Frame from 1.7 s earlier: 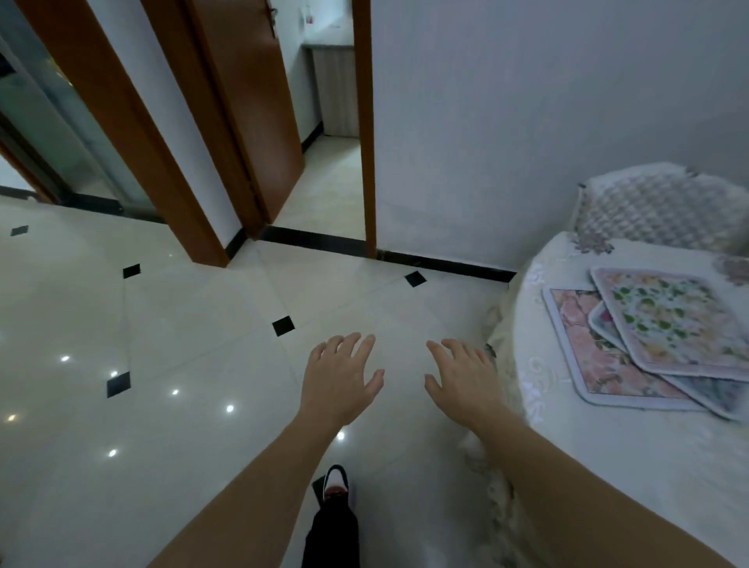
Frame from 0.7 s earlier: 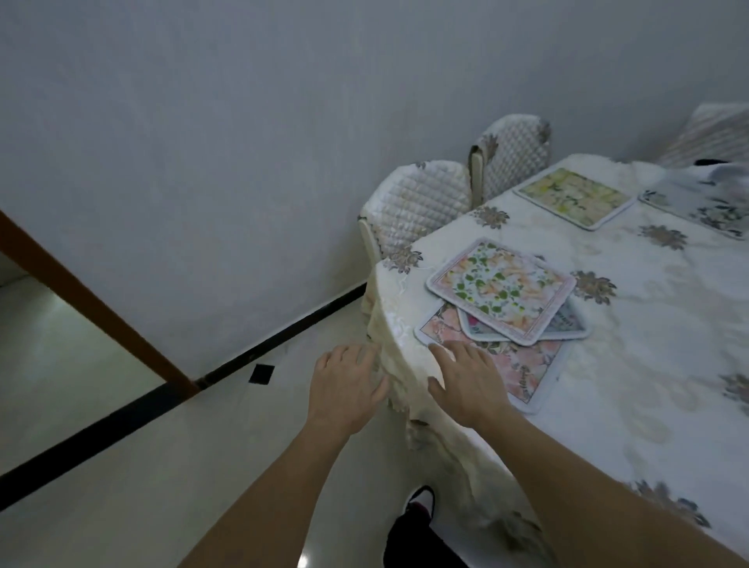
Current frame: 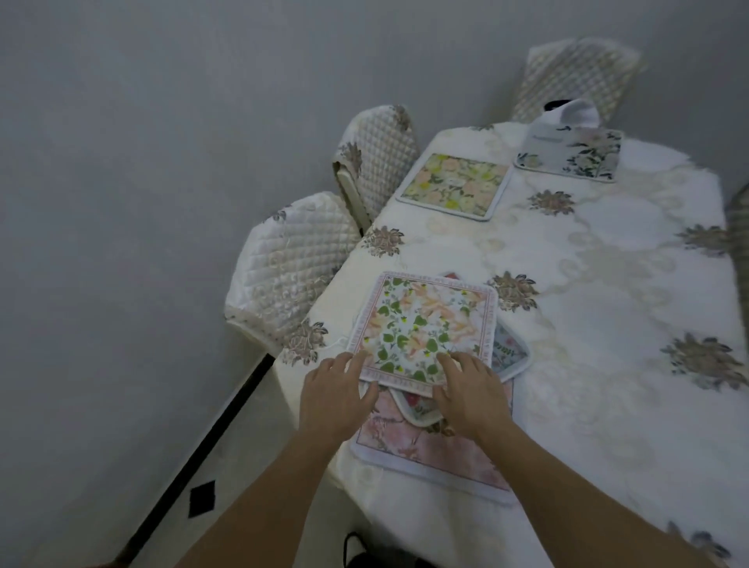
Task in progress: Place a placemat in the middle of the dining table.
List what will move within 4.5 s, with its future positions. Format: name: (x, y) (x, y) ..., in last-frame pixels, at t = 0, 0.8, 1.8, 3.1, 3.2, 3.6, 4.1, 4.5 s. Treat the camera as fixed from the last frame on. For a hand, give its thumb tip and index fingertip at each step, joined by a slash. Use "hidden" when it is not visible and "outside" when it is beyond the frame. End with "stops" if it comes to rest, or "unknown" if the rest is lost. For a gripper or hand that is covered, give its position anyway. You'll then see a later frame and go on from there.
white placemat with green leaves and peach lilies: (426, 329) (424, 334) (444, 335) outside outside outside hidden hidden
left hand: (376, 384)/(361, 360) (375, 314)/(363, 302) (384, 288)/(380, 303) outside outside outside unknown
right hand: (437, 386)/(441, 356) (478, 343)/(497, 337) (516, 326)/(511, 342) unknown

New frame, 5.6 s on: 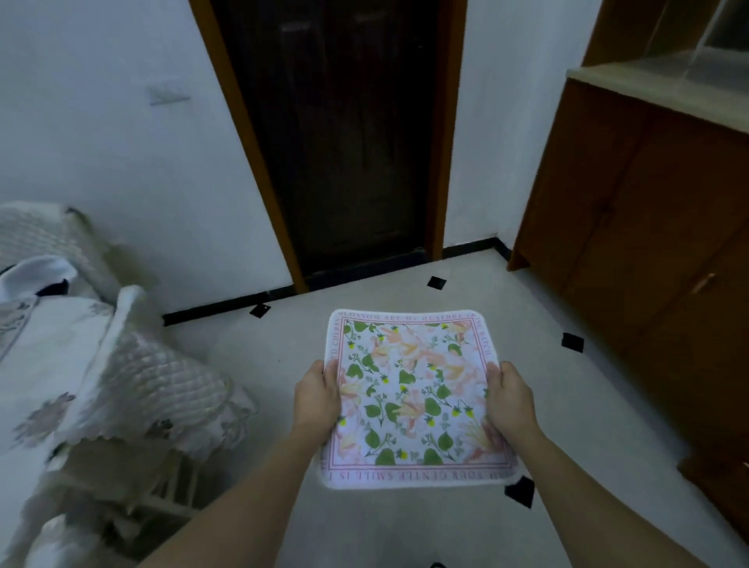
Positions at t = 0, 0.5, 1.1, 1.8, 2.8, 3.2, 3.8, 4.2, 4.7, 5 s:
white placemat with green leaves and peach lilies: (413, 395) (328, 333) (215, 264) (23, 312) outside outside outside stops
left hand: (331, 361)/(337, 382) (252, 326)/(264, 340) (144, 265)/(158, 278) outside outside outside outside outside outside outside
right hand: (493, 366)/(489, 385) (382, 294)/(383, 309) (258, 230)/(262, 241) (44, 269)/(58, 278) outside/(12, 374) outside/(18, 369) outside outside outside outside

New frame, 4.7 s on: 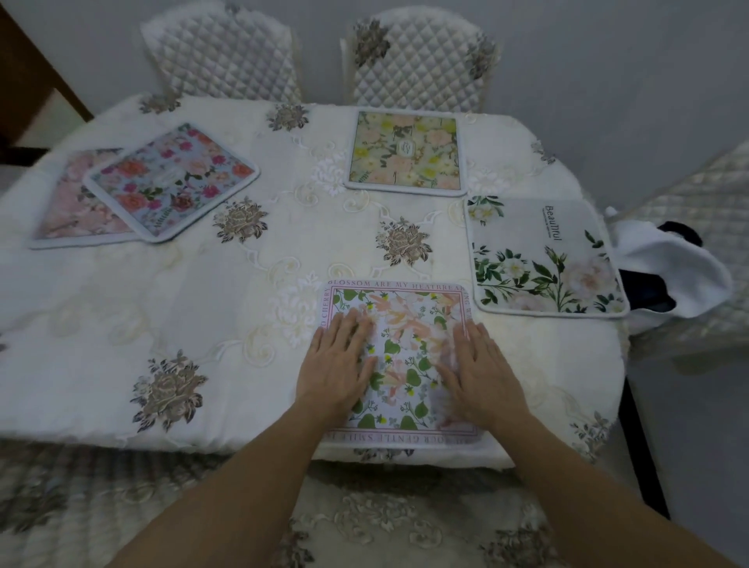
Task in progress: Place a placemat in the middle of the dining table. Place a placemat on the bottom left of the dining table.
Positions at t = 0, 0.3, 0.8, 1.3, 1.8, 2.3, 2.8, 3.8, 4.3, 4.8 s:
left hand: (374, 354)/(363, 315) (378, 363)/(368, 319) (364, 385)/(346, 335) (169, 554)/(136, 505) outside outside outside outside outside outside
right hand: (442, 362)/(463, 325) (446, 365)/(459, 319) (417, 383)/(422, 332) (225, 505)/(218, 442) outside outside outside outside outside outside

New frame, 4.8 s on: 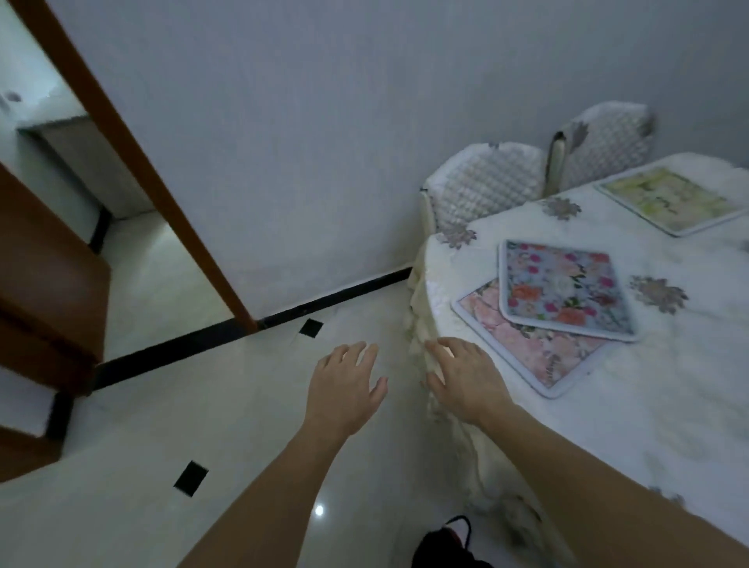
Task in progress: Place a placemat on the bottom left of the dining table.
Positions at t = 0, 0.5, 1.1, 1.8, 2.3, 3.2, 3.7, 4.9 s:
blue placemat with red and pink roses: (564, 288) (564, 288) (569, 272) (568, 280) (615, 277) outside outside outside
left hand: (384, 380)/(372, 354) (500, 298)/(491, 282) (516, 277)/(506, 272) (524, 261)/(520, 266) (563, 235)/(559, 250) outside outside outside
right hand: (429, 373)/(429, 343) (568, 335)/(577, 314) (609, 307)/(623, 301) (619, 278)/(624, 286) (701, 286)/(694, 301) outside unknown

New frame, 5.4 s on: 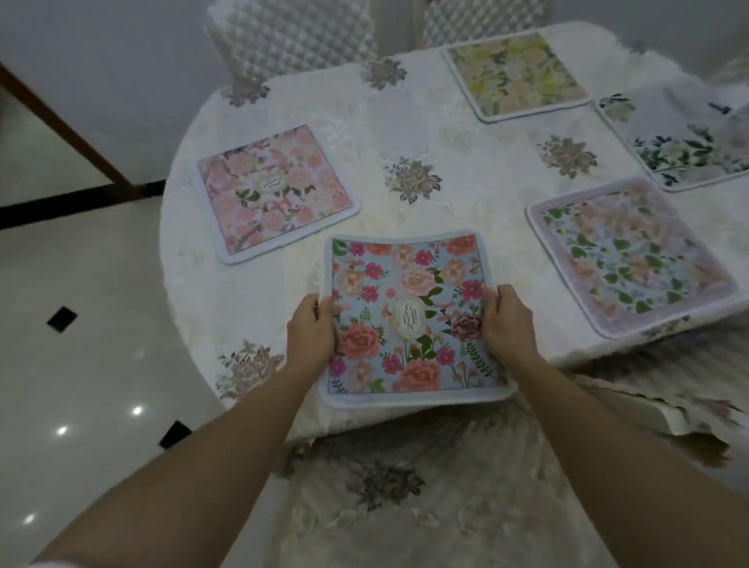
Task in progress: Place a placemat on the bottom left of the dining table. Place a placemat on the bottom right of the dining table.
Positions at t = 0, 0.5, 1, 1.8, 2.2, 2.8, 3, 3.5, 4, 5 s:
blue placemat with red and pink roses: (410, 316) (388, 319) (387, 319) (333, 288) stops
left hand: (327, 296)/(332, 314) (324, 322)/(317, 330) (310, 328)/(307, 332) (375, 326)/(352, 293) (364, 323)/(336, 290) (261, 364)/(223, 323) (158, 426)/(106, 386) outside outside outside
right hand: (487, 287)/(488, 307) (458, 288)/(459, 299) (455, 287)/(462, 297) (388, 316)/(401, 274) (413, 309)/(426, 266) (337, 313)/(333, 267) (251, 349)/(241, 298) outside outside (23, 158)/(34, 129)

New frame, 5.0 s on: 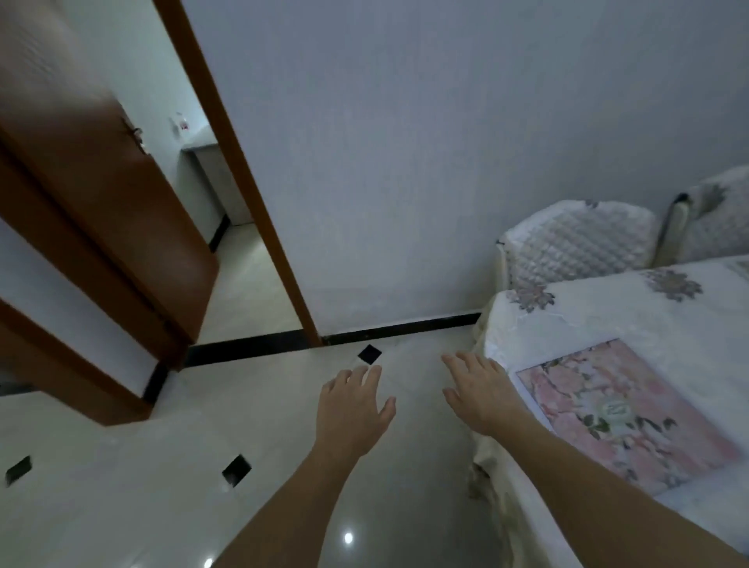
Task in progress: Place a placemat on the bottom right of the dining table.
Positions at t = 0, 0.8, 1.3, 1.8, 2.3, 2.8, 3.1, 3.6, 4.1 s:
pink floral placemat: (617, 412) (617, 412) (621, 415) (626, 384) (616, 327) (637, 319) (634, 321) (631, 319) (625, 316)
left hand: (395, 395)/(378, 364) (571, 339)/(568, 324) (588, 351)/(574, 342) (589, 319)/(580, 325) (592, 274)/(582, 284) (617, 275)/(609, 283) (616, 277)/(604, 282) (611, 276)/(605, 278) (625, 308)/(648, 303)
right hand: (445, 388)/(446, 357) (671, 443)/(716, 452) (697, 478)/(714, 501) (726, 445)/(705, 453) (692, 367)/(676, 376) (703, 353)/(687, 363) (700, 361)/(682, 373) (692, 362)/(677, 371) (634, 311)/(666, 319)

